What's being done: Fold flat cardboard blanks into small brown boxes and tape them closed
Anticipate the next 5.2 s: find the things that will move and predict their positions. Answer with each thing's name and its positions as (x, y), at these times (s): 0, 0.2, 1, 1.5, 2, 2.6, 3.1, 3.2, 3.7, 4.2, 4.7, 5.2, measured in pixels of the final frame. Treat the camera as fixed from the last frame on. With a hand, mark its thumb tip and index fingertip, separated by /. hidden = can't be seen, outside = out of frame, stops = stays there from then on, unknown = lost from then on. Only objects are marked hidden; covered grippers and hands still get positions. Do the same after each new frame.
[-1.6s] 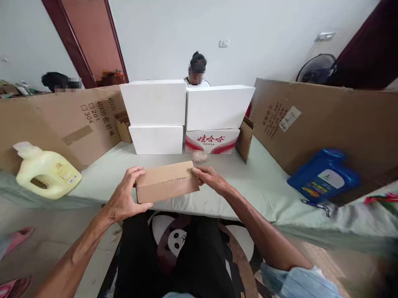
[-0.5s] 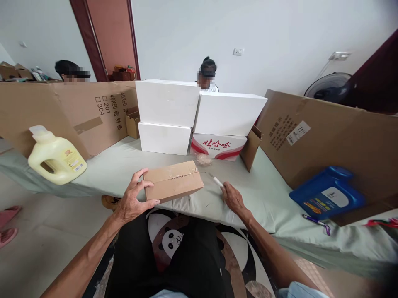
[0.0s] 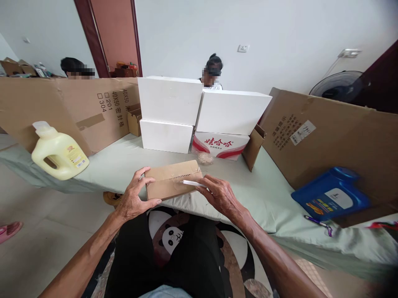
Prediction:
white utility knife: (192, 183) (186, 183) (186, 183) (185, 182) (186, 184) (182, 184) (180, 183) (180, 182) (202, 174) (217, 191) (240, 201) (240, 201)
left hand: (158, 197)/(154, 182) (158, 198)/(153, 179) (158, 200)/(157, 189) (158, 200)/(157, 188) (157, 203)/(158, 189) (156, 205)/(159, 190) (156, 206)/(160, 190) (155, 206)/(160, 190) (153, 203)/(157, 189) (155, 199)/(159, 181) (150, 178)/(154, 172) (157, 173)/(162, 173)
right hand: (198, 185)/(194, 185) (192, 184)/(191, 186) (193, 182)/(196, 188) (192, 182)/(197, 188) (193, 184)/(197, 188) (188, 184)/(194, 189) (186, 179)/(191, 182) (185, 178)/(190, 181) (204, 172)/(212, 178) (223, 191)/(223, 194) (202, 188)/(198, 180) (187, 194)/(187, 184)

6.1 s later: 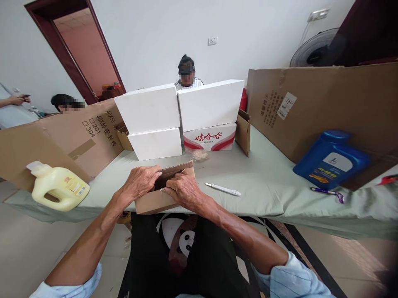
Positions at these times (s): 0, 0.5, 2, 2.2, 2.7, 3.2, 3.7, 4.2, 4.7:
small brown cardboard box: (163, 190) (166, 186) (162, 183) stops
left hand: (158, 172)/(158, 177) (164, 194)/(164, 190) (141, 197)/(146, 188) (133, 194)/(137, 189) (140, 189)/(135, 184) (143, 188)/(139, 168) (149, 189)/(144, 163) (149, 192)/(146, 172) (152, 190)/(142, 166)
right hand: (162, 189)/(171, 193) (165, 183)/(170, 188) (174, 191)/(182, 182) (177, 185)/(186, 178) (181, 180)/(188, 173) (183, 182)/(188, 165) (184, 187)/(195, 160) (187, 190)/(192, 162) (185, 195)/(185, 165)

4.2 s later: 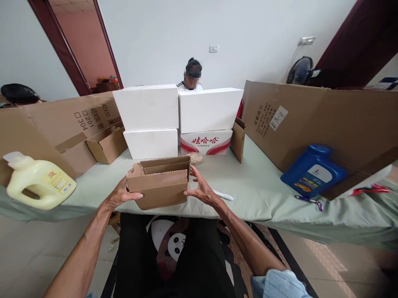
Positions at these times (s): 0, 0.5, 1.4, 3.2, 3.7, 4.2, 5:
small brown cardboard box: (160, 184) (158, 184) (147, 188) (237, 142) (240, 145) (248, 143) (252, 135)
left hand: (144, 192)/(142, 172) (147, 190)/(137, 164) unknown
right hand: (184, 192)/(189, 164) (181, 198)/(182, 166) (186, 204)/(190, 207) (246, 151)/(244, 153) (252, 155)/(249, 155) (253, 156)/(254, 156) (216, 190)/(218, 190)

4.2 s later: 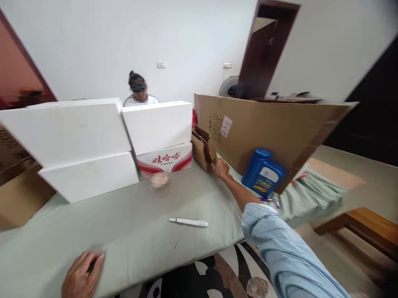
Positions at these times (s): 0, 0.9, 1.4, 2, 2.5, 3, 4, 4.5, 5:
small brown cardboard box: (22, 195) (22, 195) (19, 185) outside (65, 247) (99, 254) (115, 253) (112, 251) (102, 246)
left hand: (102, 254)/(102, 259) (73, 228)/(70, 228) (7, 196)/outside outside outside outside outside/(26, 297) outside/(35, 265) outside/(16, 276)
right hand: (213, 164)/(214, 163) (186, 214)/(188, 211) unknown

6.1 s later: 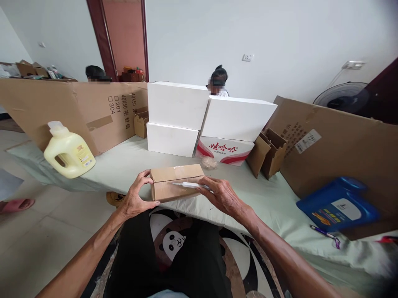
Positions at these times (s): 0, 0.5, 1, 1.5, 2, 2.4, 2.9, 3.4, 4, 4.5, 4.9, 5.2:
white utility knife: (192, 185) (188, 182) (186, 179) (184, 172) (184, 172) (218, 162) (239, 204) stops
left hand: (157, 200)/(152, 184) (157, 200)/(152, 184) (157, 200)/(153, 183) (156, 198)/(152, 182) (155, 196)/(151, 181) (155, 195)/(152, 179) (153, 196)/(155, 175) (153, 198)/(160, 176) (158, 205)/(165, 178) (170, 174)/(185, 169) (171, 160)/(166, 161) (158, 166)/(163, 164)
right hand: (197, 186)/(198, 189) (195, 181)/(197, 185) (191, 176)/(200, 184) (180, 170)/(191, 175) (184, 168)/(193, 171) (221, 167)/(222, 173) (221, 187)/(219, 185) (181, 185)/(180, 178) (170, 202)/(174, 184) (167, 202)/(172, 182) (171, 194)/(174, 175) (172, 190)/(175, 175)

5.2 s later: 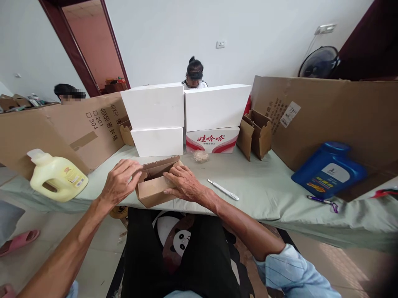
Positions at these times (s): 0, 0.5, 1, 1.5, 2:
left hand: (141, 171)/(146, 168) (136, 174)/(143, 171) (141, 181)/(151, 176) (137, 185)/(148, 177) (139, 191)/(136, 172)
right hand: (161, 192)/(163, 176) (170, 187)/(163, 183) (172, 193)/(165, 182) (180, 186)/(178, 175) (180, 184)/(182, 161)

